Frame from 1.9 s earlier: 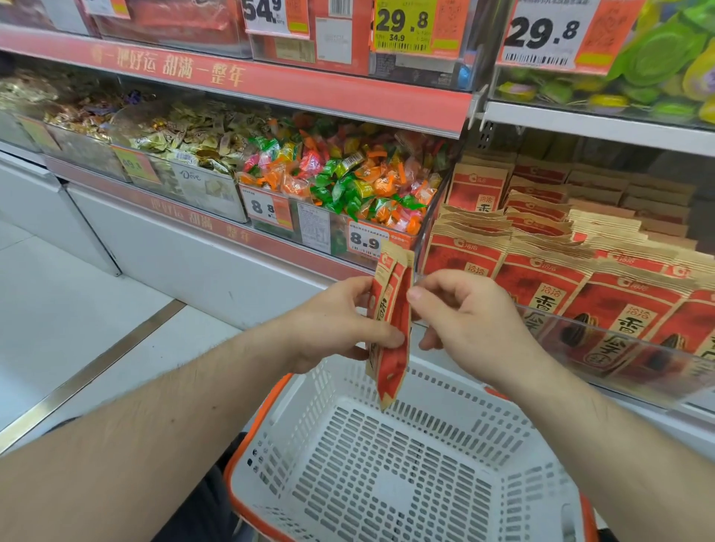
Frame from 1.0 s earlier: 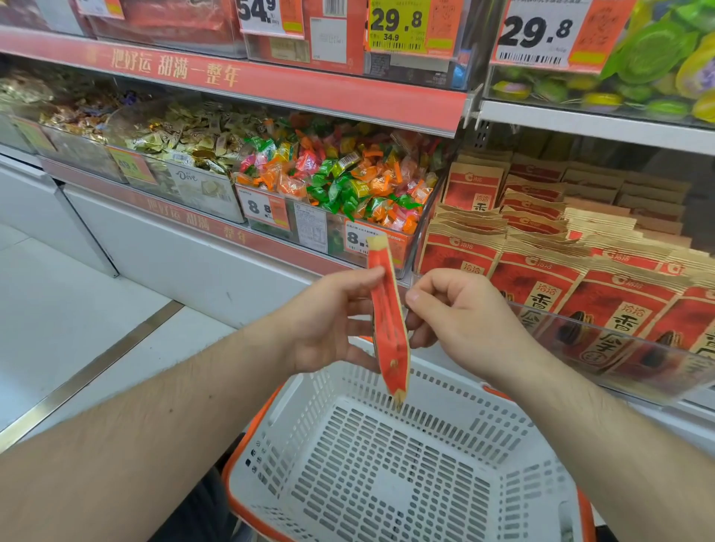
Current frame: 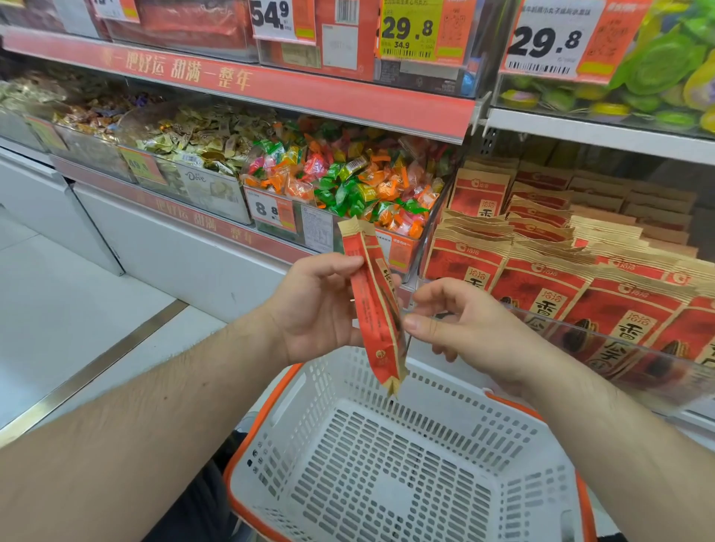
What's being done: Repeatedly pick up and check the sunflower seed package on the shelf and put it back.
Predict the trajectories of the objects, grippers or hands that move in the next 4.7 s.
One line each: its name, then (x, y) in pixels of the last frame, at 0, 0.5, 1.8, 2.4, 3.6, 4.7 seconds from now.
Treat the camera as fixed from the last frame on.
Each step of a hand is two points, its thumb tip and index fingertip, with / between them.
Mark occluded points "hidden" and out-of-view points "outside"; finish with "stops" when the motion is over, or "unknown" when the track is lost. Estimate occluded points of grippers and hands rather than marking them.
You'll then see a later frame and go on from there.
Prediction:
red and tan sunflower seed packet: (375, 306) (416, 283) (580, 159) (494, 194) (466, 200) hidden
left hand: (370, 269)/(400, 284) (386, 317)/(397, 293) (459, 203)/(471, 206) (451, 205)/(462, 213) (449, 213)/(461, 222) (457, 186)/(454, 197)
right hand: (399, 324)/(407, 304) (412, 302)/(416, 292) (596, 168)/(593, 163) (506, 190)/(504, 191) (470, 194)/(480, 197) (497, 149)/(497, 158)

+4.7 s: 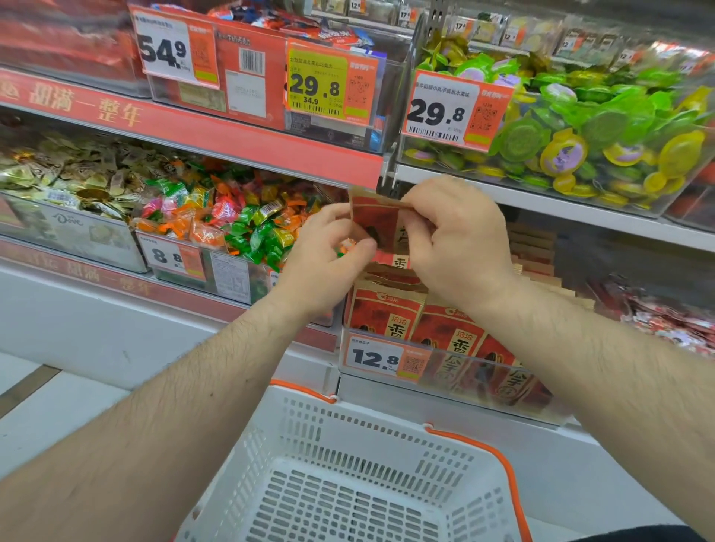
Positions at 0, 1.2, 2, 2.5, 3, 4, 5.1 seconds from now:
red and tan sunflower seed packet: (381, 227) (336, 411) (343, 389) (341, 390) (340, 353) (298, 376) (312, 421)
left hand: (374, 240)/(373, 249) (322, 361)/(328, 355) (325, 382)/(340, 370) (317, 339)/(328, 339) (321, 337)/(328, 337) (284, 364)/(304, 374) (326, 410)/(327, 374)
right hand: (408, 208)/(409, 215) (363, 332)/(360, 365) (371, 367)/(362, 375) (359, 373)/(356, 394) (361, 378)/(357, 386) (310, 365)/(302, 381) (329, 363)/(331, 387)

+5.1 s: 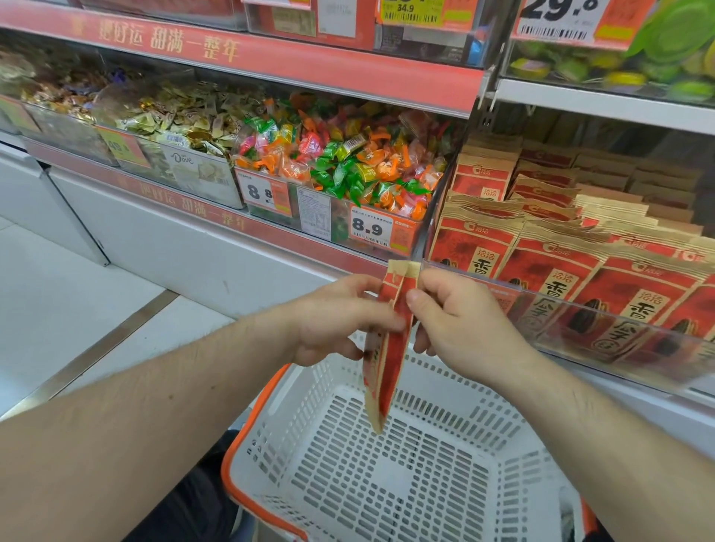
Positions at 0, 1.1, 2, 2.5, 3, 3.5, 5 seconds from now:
red and tan sunflower seed packet: (390, 341) (373, 311) (380, 306) (393, 317) (391, 315) (379, 313) (380, 334)
left hand: (405, 329)/(405, 303) (363, 258)/(370, 285) (364, 259)/(400, 256) (378, 267)/(399, 277) (366, 255)/(388, 265) (344, 256)/(365, 270) (384, 310)/(396, 306)
right hand: (409, 289)/(409, 313) (389, 343)/(396, 373) (388, 317)/(385, 309) (425, 267)/(414, 292) (412, 289)/(408, 305) (404, 326)/(385, 331) (399, 294)/(398, 316)

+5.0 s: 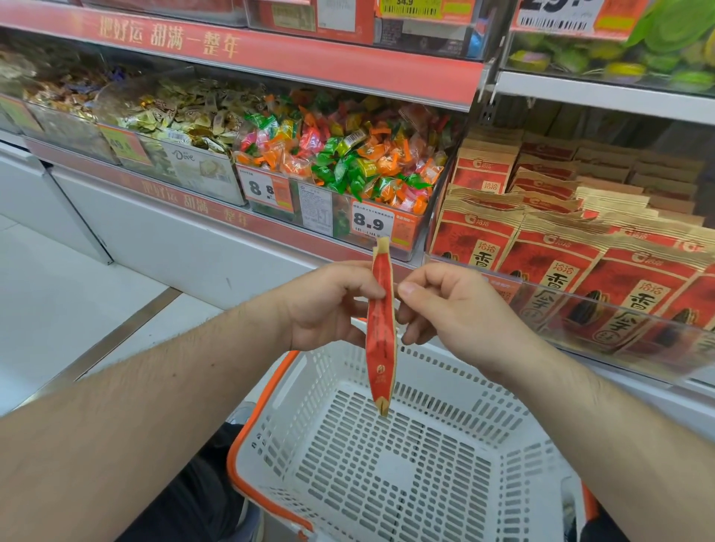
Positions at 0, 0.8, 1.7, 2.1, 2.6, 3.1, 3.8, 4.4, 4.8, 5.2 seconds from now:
red and tan sunflower seed packet: (382, 326) (376, 300) (436, 269) (504, 258) (623, 113) (521, 118) (480, 177) (468, 174) hidden hidden
red and tan sunflower seed packet: hidden hidden hidden hidden hidden hidden hidden hidden (468, 188) (512, 143)
left hand: (386, 302)/(398, 299) (365, 269)/(372, 274) (412, 238)/(417, 253) (441, 202)/(458, 221) (480, 193)/(482, 188) (473, 195)/(474, 202) (476, 194)/(470, 210) (476, 195)/(466, 204) (473, 199)/(469, 204) (471, 198)/(471, 203)
right hand: (401, 286)/(401, 309) (397, 346)/(407, 370) (433, 305)/(434, 292) (516, 281)/(515, 268) (625, 143)/(619, 130) (533, 129)/(532, 126) (489, 157)/(486, 148) (467, 175)/(472, 184) (477, 176)/(478, 181) (538, 109)/(546, 141)

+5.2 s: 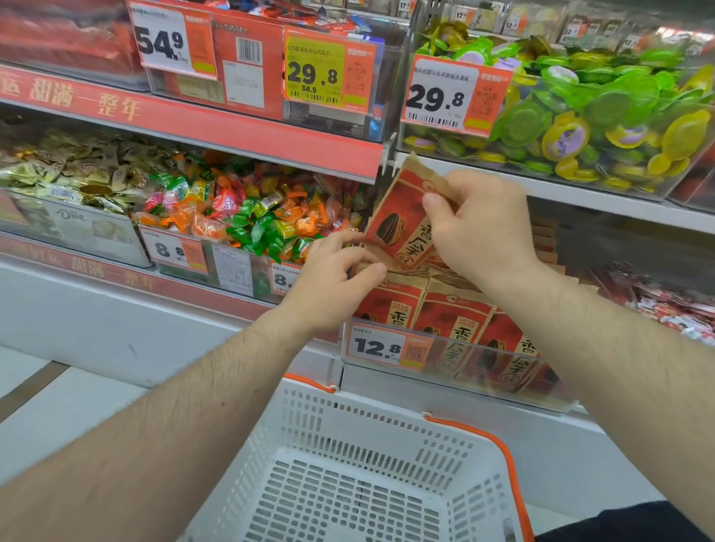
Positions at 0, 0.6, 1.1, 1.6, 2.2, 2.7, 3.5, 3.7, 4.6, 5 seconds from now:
red and tan sunflower seed packet: (410, 218) (347, 234) (321, 379) (336, 390) (335, 386) (329, 366) (326, 341) (324, 341) (325, 397) (329, 422)
left hand: (382, 263)/(383, 266) (284, 225)/(266, 242) (296, 319)/(302, 329) (309, 358)/(305, 354) (329, 365)/(324, 347) (310, 341)/(320, 332) (303, 398)/(328, 353) (302, 397)/(325, 356) (345, 399)/(339, 353) (326, 382)/(348, 390)
right hand: (427, 191)/(437, 217) (382, 201)/(375, 221) (334, 334)/(347, 346) (360, 344)/(355, 354) (363, 328)/(358, 347) (350, 358)/(341, 376) (348, 418)/(328, 368) (353, 424)/(324, 366) (345, 361)/(350, 391) (341, 361)/(343, 394)

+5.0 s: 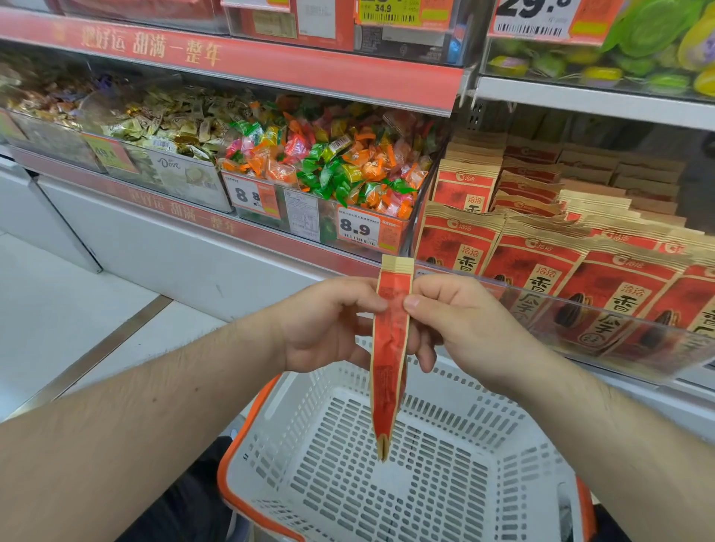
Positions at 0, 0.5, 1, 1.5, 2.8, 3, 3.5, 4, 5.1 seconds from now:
red and tan sunflower seed packet: (390, 352) (368, 307) (375, 308) (365, 308) (389, 315) (385, 302) (392, 271) (387, 272) (386, 340)
left hand: (389, 313)/(410, 325) (363, 270)/(364, 278) (362, 270)/(366, 279) (351, 277)/(379, 267) (373, 267)/(393, 270) (362, 255)/(383, 254) (374, 282)/(397, 266) (376, 285)/(393, 267) (402, 308)/(412, 300)
right hand: (404, 298)/(405, 328) (377, 350)/(401, 375) (393, 348)/(403, 379) (395, 327)/(394, 304) (424, 272)/(413, 287) (406, 300)/(395, 296) (421, 298)/(404, 291) (418, 317)/(398, 304) (403, 296)/(404, 322)

